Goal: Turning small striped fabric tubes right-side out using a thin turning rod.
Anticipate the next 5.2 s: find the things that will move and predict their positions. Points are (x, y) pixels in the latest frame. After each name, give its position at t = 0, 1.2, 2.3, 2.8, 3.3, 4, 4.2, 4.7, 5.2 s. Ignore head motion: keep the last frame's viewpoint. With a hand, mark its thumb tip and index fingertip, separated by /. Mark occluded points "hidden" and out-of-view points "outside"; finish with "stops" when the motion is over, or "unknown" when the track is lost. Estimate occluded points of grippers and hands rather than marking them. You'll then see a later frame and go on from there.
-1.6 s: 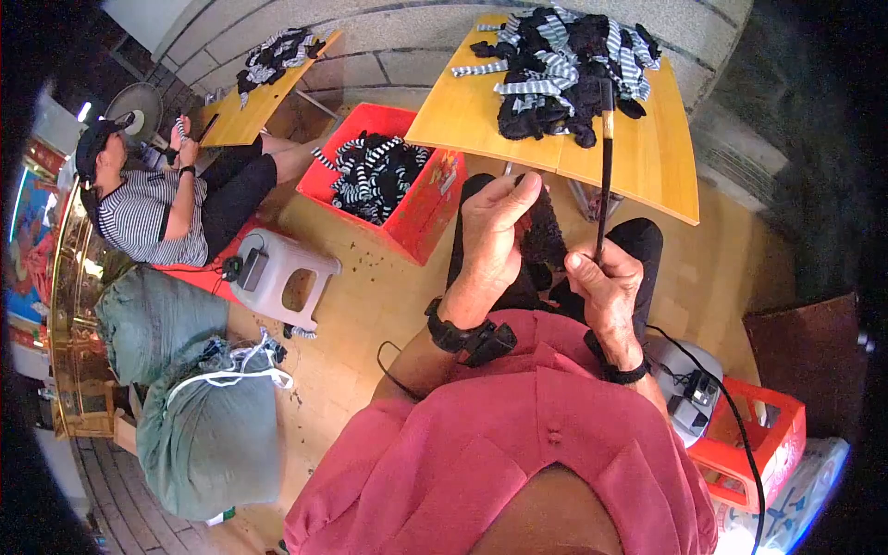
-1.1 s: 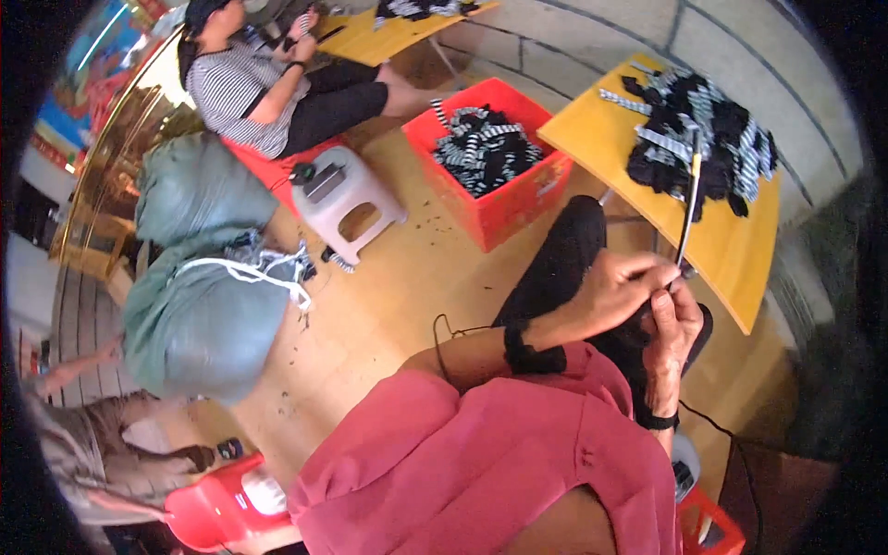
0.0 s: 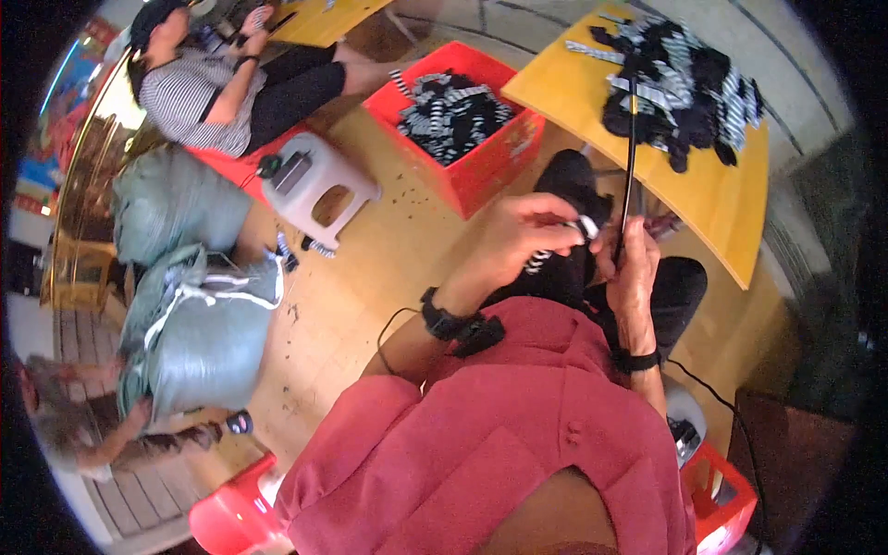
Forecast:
thin black turning rod: (631, 146) (564, 90) (685, 101) (759, 80) (721, 149) (721, 168) (709, 171) (673, 177) (720, 184)
striped fabric tube with black end: (569, 239) (523, 199) hidden hidden hidden hidden hidden hidden hidden
striped fabric tube with black end: hidden hidden hidden (717, 110) (653, 150) (660, 214) (654, 235) (637, 235) (629, 219)
left hand: (575, 234)/(577, 225) (483, 222)/(489, 208) (571, 242)/(578, 234) (622, 187)/(625, 195) (645, 145)/(659, 146) (640, 215)/(641, 206) (640, 231)/(639, 223) (634, 219)/(633, 214) (616, 197)/(618, 194)
right hand: (634, 217)/(610, 220) (567, 151)/(569, 167) (674, 126)/(680, 129) (734, 112)/(731, 128) (682, 215)/(673, 228) (673, 225)/(671, 212) (664, 230)/(658, 236) (679, 235)/(673, 234) (728, 216)/(731, 216)

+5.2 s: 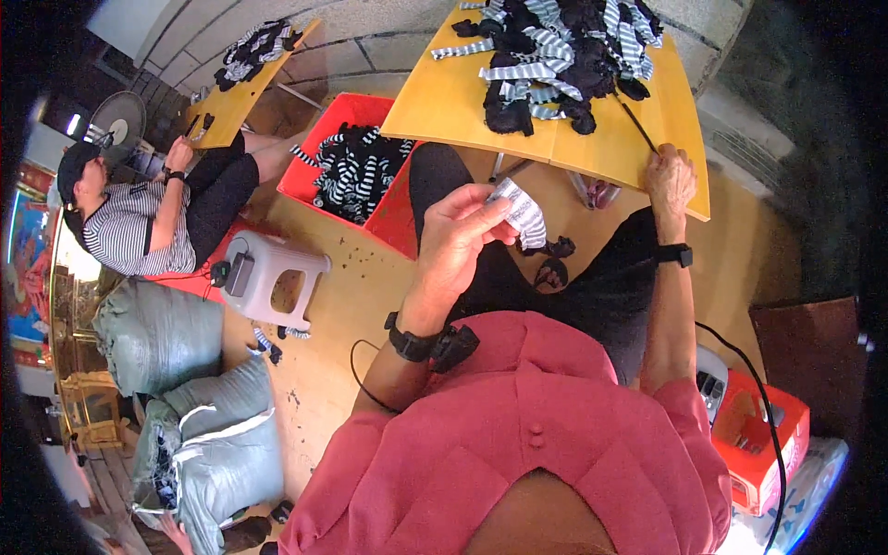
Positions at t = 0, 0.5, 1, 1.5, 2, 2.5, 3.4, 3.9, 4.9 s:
thin black turning rod: (638, 125) (648, 144) stops
striped fabric tube with black end: (527, 219) (526, 213) (515, 213) (534, 226) (538, 234) (539, 248) (544, 257) (544, 255) (496, 180)
left hand: (501, 202)/(506, 196) (501, 207)/(502, 198) (450, 185)/(454, 177) (529, 222)/(529, 213) (521, 224)/(532, 223) (533, 238)/(535, 234) (540, 244)/(537, 245) (545, 246)/(535, 247) (479, 192)/(470, 177)
right hand: (660, 154)/(665, 153) (575, 221)/(579, 196) (561, 243)/(555, 247) (555, 241)/(553, 234) (556, 239)/(556, 233) (554, 244)/(547, 239) (556, 240)/(547, 248) (562, 239)/(552, 242) (515, 176)/(510, 183)

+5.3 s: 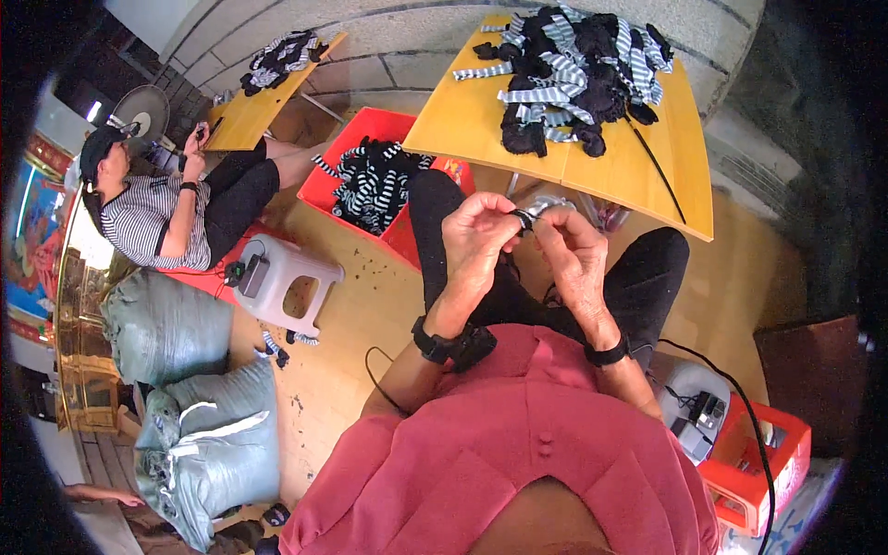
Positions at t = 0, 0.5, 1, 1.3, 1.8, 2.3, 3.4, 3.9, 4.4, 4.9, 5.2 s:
striped fabric tube with black end: (529, 218) (539, 233) (542, 247) (546, 254) (556, 247) (556, 250) (568, 261) stops
left hand: (518, 220)/(512, 212) (530, 237)/(517, 232) (536, 242)/(527, 233) (538, 247)/(534, 239) (543, 255)/(539, 236) (540, 247)/(537, 239) (553, 255)/(552, 247) (555, 259)/(554, 246) (555, 257)/(553, 251) (543, 247)/(542, 241) (549, 248)/(548, 235)
right hand: (542, 226)/(541, 229) (549, 245)/(553, 247) (563, 240)/(566, 243) (564, 248)/(567, 254) (575, 250)/(576, 254) (568, 254)/(571, 257) (581, 255)/(582, 258) (591, 251)/(592, 257) (586, 258)/(591, 260) (579, 255)/(581, 258) (594, 254)/(592, 260)

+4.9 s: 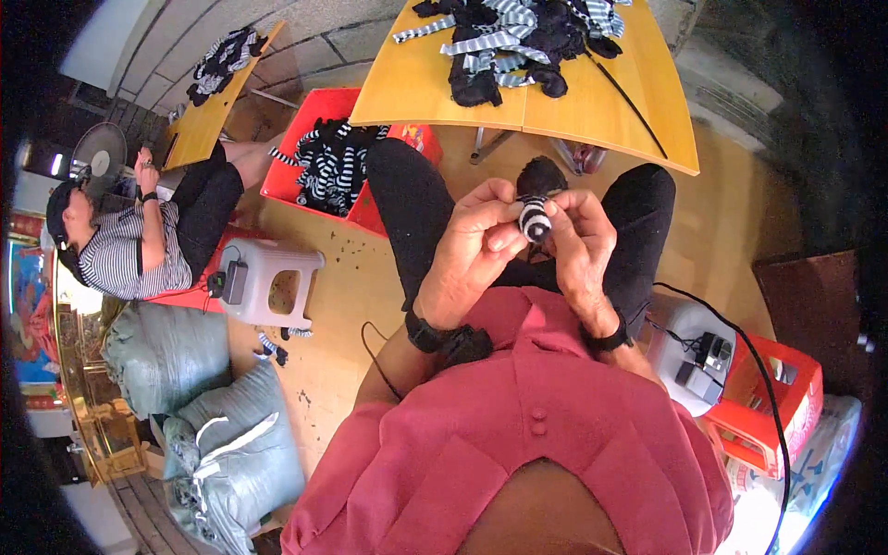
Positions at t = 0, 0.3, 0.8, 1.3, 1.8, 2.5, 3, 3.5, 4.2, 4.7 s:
striped fabric tube with black end: (536, 215) (536, 218) (536, 227) (545, 227) (544, 235) (547, 229) (539, 233) (536, 229) (554, 230) (555, 228)
left hand: (507, 203)/(504, 197) (514, 203)/(511, 190) (523, 211)/(523, 207) (527, 215)/(514, 188) (529, 219)/(526, 210) (529, 215)/(527, 208) (530, 208)/(530, 191) (524, 204)/(526, 189) (527, 209)/(520, 184) (534, 209)/(529, 189)
right hand: (549, 206)/(553, 209) (565, 204)/(564, 211) (552, 213)/(554, 218) (577, 209)/(576, 215) (570, 215)/(569, 220) (577, 206)/(575, 209) (557, 212)/(559, 216) (579, 202)/(576, 208) (572, 200)/(570, 208) (581, 197)/(579, 205)

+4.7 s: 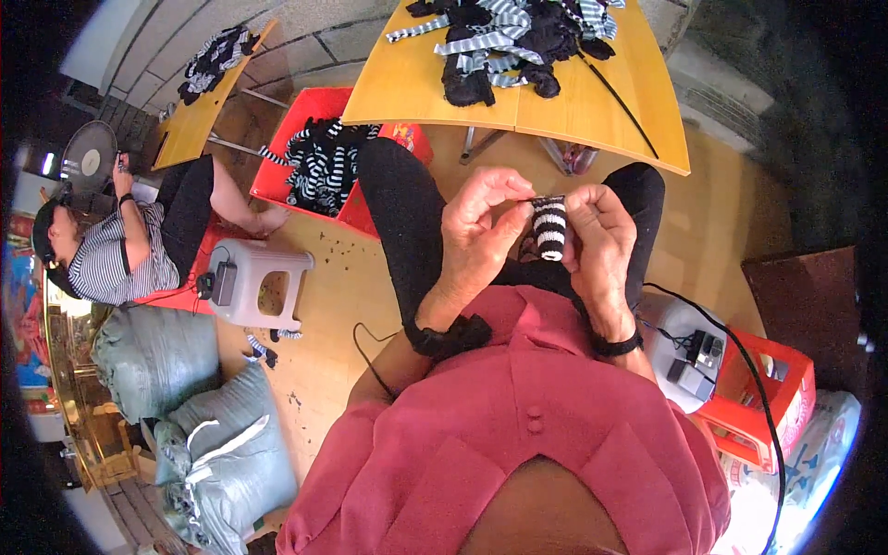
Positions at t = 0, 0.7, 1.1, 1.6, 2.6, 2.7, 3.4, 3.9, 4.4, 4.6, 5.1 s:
striped fabric tube with black end: (549, 226) (544, 210) (544, 213) (547, 195) (532, 195) (526, 187) (492, 187) (496, 205) (485, 196) (502, 201) (514, 212)
left hand: (528, 208)/(523, 188) (521, 196)/(496, 170) (533, 206)/(507, 177) (551, 216)/(540, 154) (497, 154)/(528, 166) (488, 141)/(523, 148) (463, 126)/(480, 156) (488, 161)/(511, 200) (481, 164)/(505, 185) (507, 166)/(527, 209) (588, 223)/(562, 265)
right hand: (575, 195)/(572, 204) (566, 205)/(565, 209) (582, 202)/(581, 208) (581, 193)/(580, 201) (560, 195)/(564, 191) (549, 200)/(557, 197) (512, 279)/(516, 202) (562, 342)/(520, 219) (554, 332)/(525, 212) (571, 338)/(527, 213) (596, 348)/(517, 350)

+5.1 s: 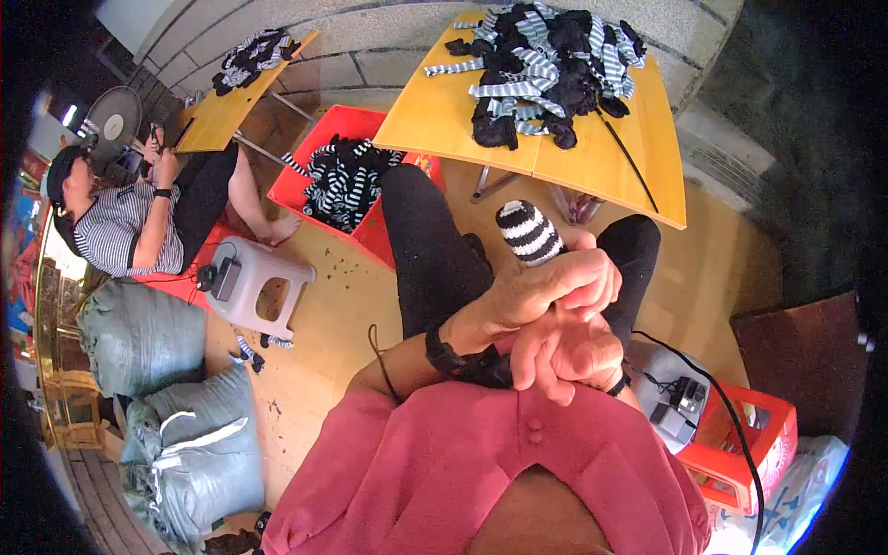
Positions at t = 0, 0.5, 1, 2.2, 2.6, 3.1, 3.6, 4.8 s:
thin black turning rod: (630, 158) (630, 158) (630, 158) (622, 144) (635, 159) (525, 238) (539, 241) (540, 246)
striped fabric tube with black end: (536, 241) (540, 245) (541, 249) (471, 184) (452, 172) (441, 171) (453, 174) (532, 231)
left hand: (595, 255)/(570, 289) (551, 205)/(545, 251) (601, 264)/(583, 291) (453, 134)/(457, 163) (430, 137)/(444, 143) (412, 129)/(429, 147) (420, 124)/(440, 145) (508, 147)/(524, 163)
right hand: (594, 359)/(523, 362) (568, 363)/(518, 276) (592, 371)/(519, 379) (627, 175)/(633, 163) (650, 194)/(655, 196) (585, 289)/(582, 279) (590, 290)/(589, 278) (565, 298)/(562, 300)

